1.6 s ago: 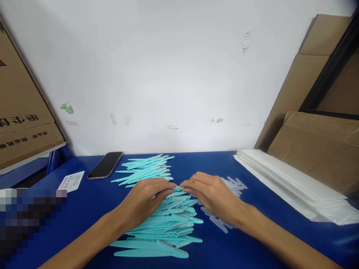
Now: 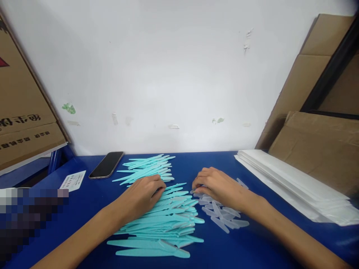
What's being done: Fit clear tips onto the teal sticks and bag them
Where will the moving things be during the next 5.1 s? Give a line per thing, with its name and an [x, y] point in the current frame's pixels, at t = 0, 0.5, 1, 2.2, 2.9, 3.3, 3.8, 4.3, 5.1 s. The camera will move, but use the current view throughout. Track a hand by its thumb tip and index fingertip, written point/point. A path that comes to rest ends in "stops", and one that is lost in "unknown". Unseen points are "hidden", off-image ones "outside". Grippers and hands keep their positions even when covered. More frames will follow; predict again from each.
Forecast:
teal stick: [169, 188] [169, 181] [172, 179] [158, 179] [159, 179] hidden hidden hidden hidden
clear plastic tip: [194, 191] [192, 186] [192, 176] [169, 179] [170, 179] hidden hidden hidden hidden
teal stick: hidden [165, 193] [165, 193] [165, 193] [165, 193] [167, 178] [171, 184] [173, 175] [158, 164]
clear plastic tip: hidden hidden hidden [204, 187] [198, 183] [194, 178] [188, 184] [188, 175] hidden
left hand: [164, 189]/[166, 194] [162, 184]/[165, 185] [162, 180]/[166, 181] [157, 179]/[161, 179] [163, 192]/[160, 196] [161, 182]/[161, 184] [167, 185]/[169, 187] [165, 177]/[166, 176] [165, 193]/[162, 197]
right hand: [194, 191]/[195, 193] [200, 184]/[195, 190] [195, 178]/[191, 176] [206, 188]/[204, 189] [202, 183]/[202, 186] [196, 180]/[194, 180] [191, 186]/[185, 183] [191, 180]/[186, 171] [198, 195]/[199, 195]

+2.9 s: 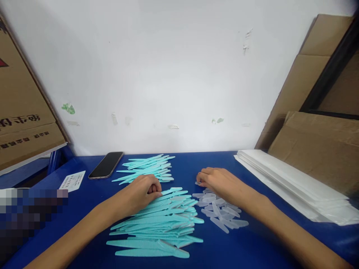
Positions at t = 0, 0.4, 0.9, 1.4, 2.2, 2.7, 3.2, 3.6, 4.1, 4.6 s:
teal stick: [165, 193] [166, 179] [171, 184] [173, 175] [158, 164] stops
clear plastic tip: [198, 183] [194, 178] [188, 184] [187, 175] hidden hidden hidden hidden hidden hidden
teal stick: [170, 196] [170, 196] [170, 196] [170, 196] [168, 194] [170, 182] [172, 184] [182, 172] [186, 173] [186, 173]
clear plastic tip: hidden hidden hidden hidden [196, 195] [191, 179] [187, 184] [196, 172] [199, 175] hidden
clear plastic tip: hidden hidden hidden hidden hidden hidden hidden hidden [210, 189] [198, 181]
left hand: [162, 192]/[159, 196] [160, 182]/[160, 185] [167, 185]/[168, 187] [165, 177]/[166, 177] [165, 193]/[162, 197] [164, 184]/[163, 187] [169, 185]/[171, 186] [166, 184]/[165, 186] [164, 192]/[161, 195] [162, 188]/[161, 192]
right hand: [202, 183]/[201, 186] [196, 180]/[193, 180] [190, 186]/[185, 183] [191, 180]/[185, 171] [197, 195]/[199, 195] [193, 180]/[190, 180] [188, 186]/[182, 184] [196, 172]/[193, 172] [211, 190]/[209, 190] [202, 180]/[205, 185]

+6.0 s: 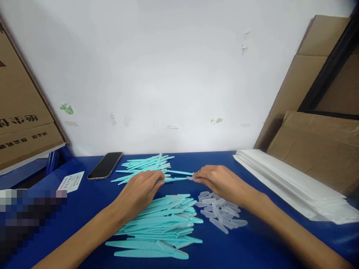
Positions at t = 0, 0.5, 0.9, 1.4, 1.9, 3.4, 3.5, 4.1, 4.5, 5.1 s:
teal stick: [171, 179] [171, 183] [160, 167] hidden hidden hidden hidden hidden hidden hidden
clear plastic tip: [191, 178] [187, 183] [175, 165] hidden hidden hidden hidden hidden hidden hidden
clear plastic tip: hidden hidden hidden hidden hidden [219, 177] [219, 177] [210, 177] [203, 178] [199, 187]
left hand: [161, 181]/[162, 183] [166, 184]/[169, 184] [154, 170]/[156, 169] [144, 169]/[152, 170] [150, 170]/[151, 171] [156, 192]/[159, 188] [155, 193]/[158, 192] [160, 197]/[161, 195] [158, 196]/[162, 195] [162, 194]/[171, 192]
right hand: [196, 179]/[192, 180] [191, 184]/[184, 184] [196, 172]/[190, 168] [199, 176]/[196, 177] [201, 174]/[200, 177] [218, 173]/[218, 175] [219, 174]/[218, 175] [210, 174]/[210, 177] [203, 179]/[203, 179] [200, 189]/[197, 188]

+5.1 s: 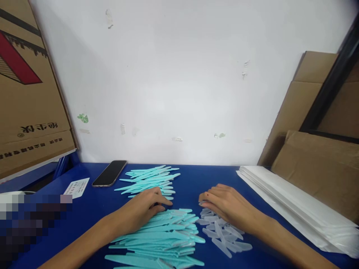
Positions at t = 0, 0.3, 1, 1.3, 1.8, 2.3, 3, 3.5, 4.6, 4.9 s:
teal stick: hidden [158, 214] [158, 213] [160, 209] [156, 202] [169, 198] [172, 209] [154, 193] hidden hidden
clear plastic tip: [202, 203] [201, 203] [201, 205] [200, 205] [198, 200] [196, 199] [188, 210] [168, 194] hidden hidden
left hand: [166, 207]/[174, 205] [169, 211]/[175, 209] [168, 211]/[171, 204] [165, 209]/[167, 205] [160, 203]/[165, 200] [170, 199]/[176, 199] [180, 213]/[186, 211] [157, 194]/[160, 194] [166, 209]/[166, 214] [166, 210]/[168, 215]
right hand: [203, 204]/[200, 204] [202, 205]/[198, 203] [202, 208]/[198, 207] [202, 208]/[198, 207] [203, 203]/[196, 200] [200, 204]/[193, 199] [194, 218]/[187, 210] [205, 195]/[200, 195] [201, 211]/[196, 211] [200, 221]/[185, 212]

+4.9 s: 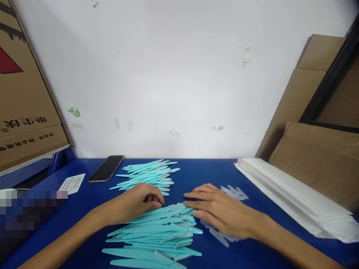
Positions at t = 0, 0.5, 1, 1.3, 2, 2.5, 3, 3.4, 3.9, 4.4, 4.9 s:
teal stick: [163, 209] [166, 200] [164, 193] [166, 190] [170, 187] [177, 191] [176, 200] [150, 172] hidden hidden hidden
clear plastic tip: hidden hidden [220, 192] [218, 194] [205, 184] [201, 190] [195, 200] hidden hidden hidden hidden
teal stick: hidden hidden [171, 199] [171, 199] [171, 199] [171, 199] [171, 199] [171, 199] [171, 199] [168, 198] [174, 188]
clear plastic tip: hidden hidden hidden hidden hidden hidden hidden hidden [220, 198] [219, 197] [210, 182]
left hand: [163, 203]/[165, 209] [162, 199]/[163, 199] [160, 194]/[159, 198] [161, 192]/[161, 195] [163, 189]/[165, 191] [165, 190]/[169, 192] [174, 203]/[181, 201] [148, 172]/[150, 174] [161, 191]/[161, 194] [158, 196]/[158, 201] [162, 188]/[163, 192]
right hand: [197, 214]/[182, 205] [196, 215]/[184, 196] [218, 183]/[218, 184] [215, 192]/[217, 193] [207, 186]/[203, 183] [200, 194]/[197, 190] [196, 205]/[191, 198] [207, 183]/[199, 180] [210, 181]/[205, 180] [217, 196]/[219, 196] [210, 181]/[208, 184]

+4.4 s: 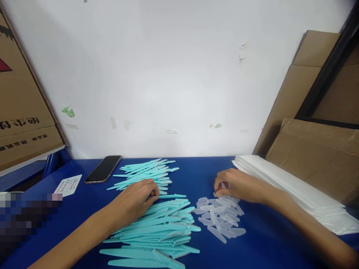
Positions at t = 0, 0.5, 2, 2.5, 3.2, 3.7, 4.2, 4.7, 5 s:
teal stick: [166, 197] [171, 187] [177, 187] [174, 177] [153, 174] hidden hidden hidden hidden
clear plastic tip: [217, 194] [207, 180] [193, 185] [190, 174] hidden hidden hidden hidden hidden
teal stick: hidden hidden hidden hidden [168, 203] [168, 203] [167, 201] [164, 197] [162, 197]
clear plastic tip: hidden hidden hidden hidden [222, 185] [217, 180] [210, 172] [201, 180] [199, 184]
left hand: [156, 195]/[156, 200] [159, 187]/[161, 191] [164, 189]/[169, 190] [158, 181]/[163, 181] [146, 174]/[147, 177] [163, 203]/[161, 204] [163, 202]/[161, 206] [162, 195]/[161, 201] [162, 194]/[161, 201]
right hand: [215, 194]/[217, 194] [207, 178]/[206, 181] [199, 188]/[191, 184] [201, 183]/[193, 172] [223, 182]/[222, 184] [216, 177]/[218, 183] [212, 174]/[207, 174] [205, 182]/[199, 179] [203, 186]/[196, 185]

